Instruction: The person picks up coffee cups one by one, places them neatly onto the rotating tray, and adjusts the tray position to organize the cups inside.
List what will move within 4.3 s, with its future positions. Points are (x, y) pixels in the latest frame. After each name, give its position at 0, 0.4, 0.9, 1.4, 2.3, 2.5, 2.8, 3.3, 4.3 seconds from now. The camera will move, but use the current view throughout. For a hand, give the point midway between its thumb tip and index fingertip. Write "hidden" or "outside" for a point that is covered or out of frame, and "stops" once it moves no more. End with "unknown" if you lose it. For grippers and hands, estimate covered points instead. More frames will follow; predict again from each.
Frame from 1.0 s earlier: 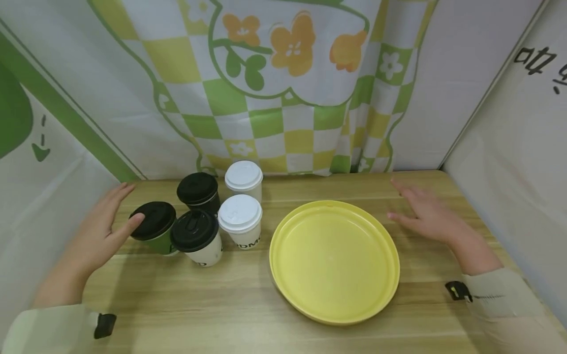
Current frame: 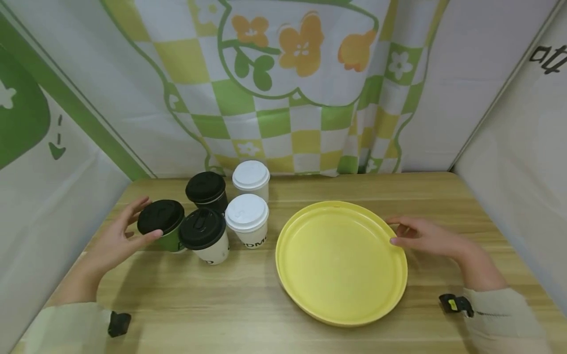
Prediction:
green coffee cup with black lid: (165, 225) (165, 225) (165, 225) (165, 224) (156, 219) (153, 216) (149, 209) (151, 197) (178, 179)
left hand: (149, 210) (153, 214) (156, 215) (158, 215) (148, 211) (145, 207) (142, 201) (145, 192) (172, 177)

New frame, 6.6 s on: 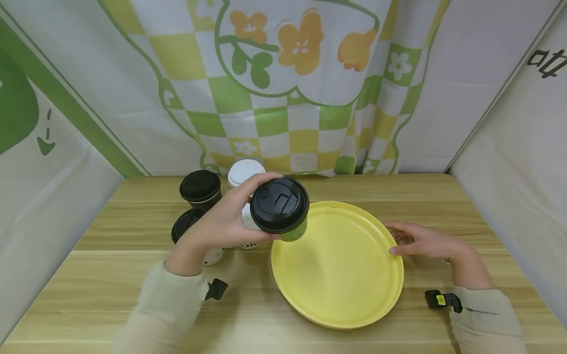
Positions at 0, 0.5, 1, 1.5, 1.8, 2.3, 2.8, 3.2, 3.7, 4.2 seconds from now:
green coffee cup with black lid: (281, 209) (301, 227) (318, 245) (331, 261) (334, 267) (336, 274) stops
left hand: (275, 207) (295, 225) (311, 241) (323, 258) (326, 263) (328, 270) (329, 275) (329, 273) (322, 268) (307, 255)

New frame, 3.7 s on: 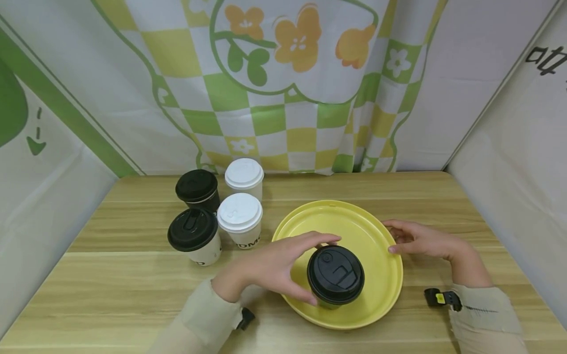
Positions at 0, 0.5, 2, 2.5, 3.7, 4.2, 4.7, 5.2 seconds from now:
left hand: (321, 268) (305, 255) (216, 211) (196, 206) (188, 219) (190, 224) stops

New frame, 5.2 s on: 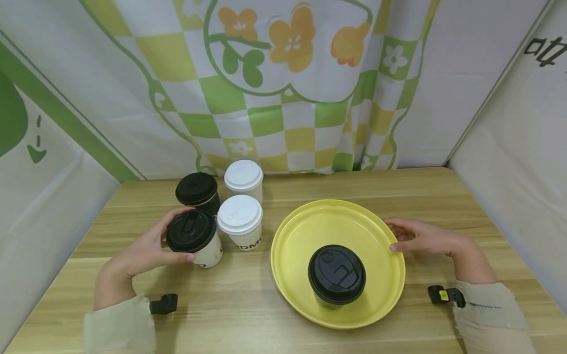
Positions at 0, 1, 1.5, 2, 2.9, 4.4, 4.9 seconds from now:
green coffee cup with black lid: (337, 276) (337, 276) (337, 276) (339, 276) (347, 277) (355, 277) (358, 276)
white coffee cup with black lid: (196, 238) (196, 244) (202, 251) (213, 253) (228, 248) (240, 249) (250, 250)
left hand: (190, 229) (190, 235) (197, 242) (208, 244) (223, 242) (234, 245) (245, 245)

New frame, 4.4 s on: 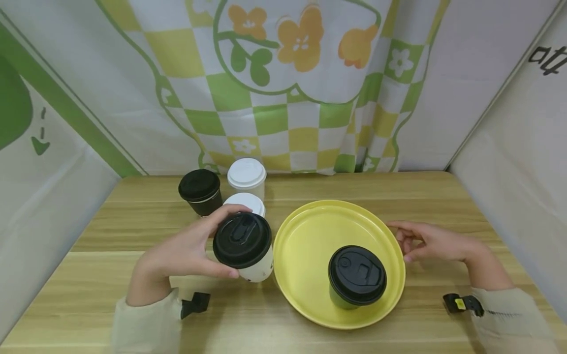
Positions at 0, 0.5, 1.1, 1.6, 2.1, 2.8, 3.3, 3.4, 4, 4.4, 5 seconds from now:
green coffee cup with black lid: (356, 277) (360, 276) (364, 275) (367, 273) (370, 271) stops
white coffee cup with black lid: (245, 247) (256, 247) (288, 255) (306, 267) (315, 277) (320, 279) stops
left hand: (238, 242) (249, 243) (282, 253) (300, 264) (309, 273) (314, 275) (307, 264) (303, 258) (263, 216) (236, 201) (233, 204)
right hand: (382, 239) (378, 233) (376, 228) (374, 225) (371, 222) stops

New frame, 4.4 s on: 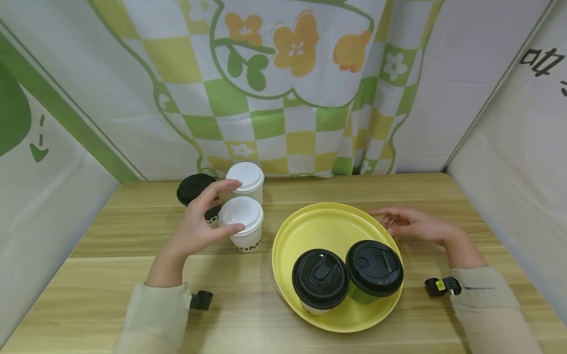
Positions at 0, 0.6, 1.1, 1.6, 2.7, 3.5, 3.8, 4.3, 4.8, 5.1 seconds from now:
green coffee cup with black lid: (373, 271) (373, 271) (373, 271) (373, 271) (373, 271) (374, 270) (375, 268) (377, 265) (379, 260) (380, 257)
white coffee cup with black lid: (321, 281) (321, 281) (321, 281) (321, 281) (321, 281) (322, 283) (325, 285) (331, 286) (338, 288) (343, 288)
left hand: (234, 204) (232, 208) (235, 213) (236, 214) (234, 213) (233, 215) (234, 216) (231, 215) (233, 217) (236, 218)
right hand: (368, 222) (369, 221) (369, 221) (369, 221) (381, 226) (382, 243) (381, 239) (375, 234) (371, 229) (369, 226)

